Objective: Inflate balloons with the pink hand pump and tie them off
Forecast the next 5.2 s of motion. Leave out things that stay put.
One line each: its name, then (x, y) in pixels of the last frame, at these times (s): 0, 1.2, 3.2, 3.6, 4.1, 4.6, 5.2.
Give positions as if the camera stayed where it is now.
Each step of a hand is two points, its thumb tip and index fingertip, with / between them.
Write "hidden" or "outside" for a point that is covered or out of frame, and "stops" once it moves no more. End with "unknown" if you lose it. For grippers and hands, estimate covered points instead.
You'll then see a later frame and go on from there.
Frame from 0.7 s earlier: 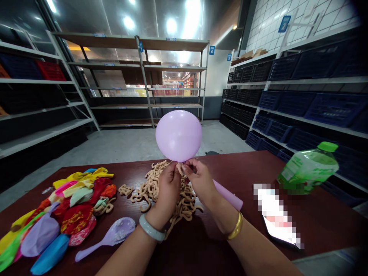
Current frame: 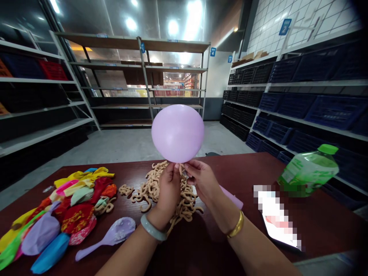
plain lilac balloon: (178, 133) (187, 138) hidden hidden hidden hidden hidden
lilac balloon with white print: (118, 232) (118, 232) (107, 208) (163, 164) (182, 160) (152, 158) (157, 161)
pink hand pump: (228, 196) (228, 196) (228, 196) (228, 196) (228, 196) (213, 184) (201, 191)
tan plastic hook: (181, 169) (187, 174) hidden hidden hidden hidden hidden
left hand: (179, 165)/(183, 166) (185, 165)/(184, 172) (145, 172)/(161, 170) (158, 152)/(169, 155) (185, 172)/(186, 177) (150, 155)/(154, 154) (156, 155)/(161, 157)
right hand: (183, 165)/(184, 165) (185, 165)/(187, 168) (141, 169)/(141, 170) (174, 154)/(172, 155) (187, 149)/(184, 146) (204, 182)/(208, 177) (191, 191)/(192, 186)

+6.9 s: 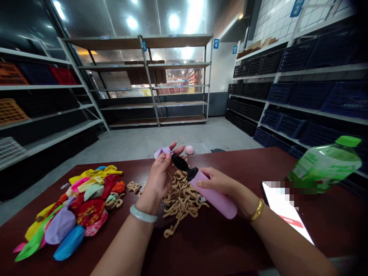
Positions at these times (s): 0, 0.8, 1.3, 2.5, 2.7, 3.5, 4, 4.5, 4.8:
lilac balloon with white print: (162, 153) (158, 158) (113, 154) (110, 152) (134, 149) (117, 149) (115, 148) (134, 153) (128, 152)
pink hand pump: (208, 189) (200, 188) (187, 174) (192, 174) (189, 176) (195, 175) (192, 176) (193, 176) (191, 175)
left hand: (170, 153)/(176, 147) (172, 153)/(173, 157) (132, 148)/(133, 152) (141, 150)/(141, 156) (160, 155)/(160, 159) (150, 152)/(149, 157) (146, 151)/(144, 155) (163, 156)/(162, 161) (159, 155)/(157, 159)
right hand: (196, 185)/(192, 181) (190, 189)/(186, 170) (195, 185)/(189, 165) (197, 185)/(199, 175) (192, 185)/(196, 177) (197, 185)/(201, 176) (195, 187)/(197, 177) (197, 187)/(200, 177) (194, 186)/(197, 175)

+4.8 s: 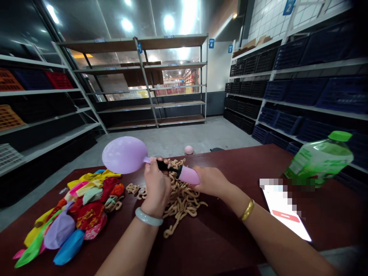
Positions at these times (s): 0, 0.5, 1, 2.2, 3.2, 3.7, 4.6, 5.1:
lilac balloon with white print: (125, 155) (112, 157) (124, 157) (100, 163) (94, 160) (130, 148) (140, 146) (88, 154)
left hand: (156, 156)/(154, 161) (145, 155)/(144, 160) (154, 156)/(152, 160) (134, 155)/(133, 159) (134, 154)/(131, 158) (165, 158)/(167, 163) (167, 159)/(167, 163) (132, 153)/(131, 158)

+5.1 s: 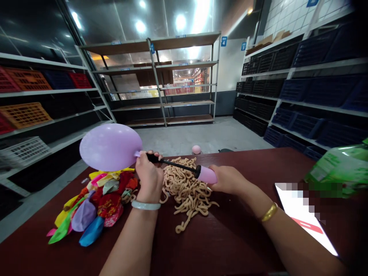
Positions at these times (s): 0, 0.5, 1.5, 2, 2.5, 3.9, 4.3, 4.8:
lilac balloon with white print: (111, 147) (146, 144) (145, 142) (114, 151) (141, 147) (141, 156) (107, 144) (135, 145)
left hand: (149, 149)/(147, 153) (180, 157)/(180, 162) (180, 157)/(180, 162) (151, 150)/(150, 154) (180, 158)/(180, 163) (179, 156)/(179, 160) (149, 149)/(148, 154) (174, 156)/(174, 161)

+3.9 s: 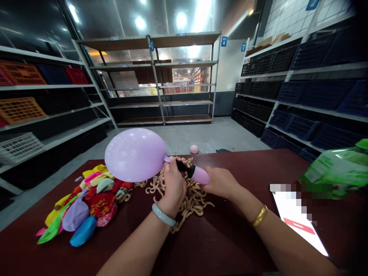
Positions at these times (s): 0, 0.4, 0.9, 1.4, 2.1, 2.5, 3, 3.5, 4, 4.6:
lilac balloon with white print: (136, 155) (101, 143) (130, 144) (120, 151) (131, 147) (142, 153) (126, 141) (158, 123) (173, 121) (157, 128)
pink hand pump: (200, 175) (201, 175) (203, 175) (198, 176) (203, 175) (201, 174) (208, 171) (218, 173) (217, 185) (217, 185)
tan plastic hook: hidden hidden hidden hidden hidden hidden hidden hidden (204, 180) (208, 169)
left hand: (175, 156)/(175, 160) (144, 148)/(144, 153) (170, 156)/(170, 160) (163, 151)/(163, 156) (171, 155)/(170, 159) (177, 157)/(178, 160) (164, 152)/(166, 153) (168, 156)/(167, 161) (175, 152)/(173, 158) (179, 153)/(177, 155)
right hand: (202, 184)/(205, 176) (203, 185)/(207, 178) (205, 186)/(208, 177) (202, 186)/(203, 177) (206, 185)/(209, 176) (204, 184)/(206, 176) (206, 181)/(213, 176) (213, 178)/(222, 172) (203, 188)/(205, 186) (209, 160)/(207, 165)

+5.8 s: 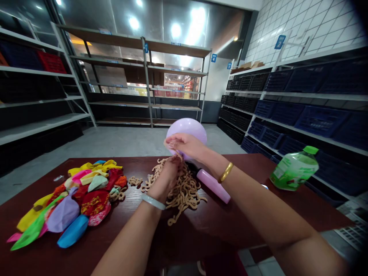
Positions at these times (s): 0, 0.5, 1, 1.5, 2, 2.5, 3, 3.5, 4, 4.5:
lilac balloon with white print: (187, 133) (169, 131) (180, 124) (188, 135) (189, 134) (185, 130) (183, 135) (186, 134) (177, 124) (188, 134)
tan plastic hook: hidden (175, 154) (174, 153) (181, 159) (188, 165) (188, 166) (190, 164) stops
left hand: (184, 157)/(179, 160) (182, 152)/(175, 158) (178, 152)/(173, 157) (181, 154)/(182, 159) (189, 160)/(190, 162) (188, 163)/(190, 166) (189, 161)/(190, 165) (187, 162)/(189, 165) (188, 160)/(190, 163) (189, 159)/(191, 162)

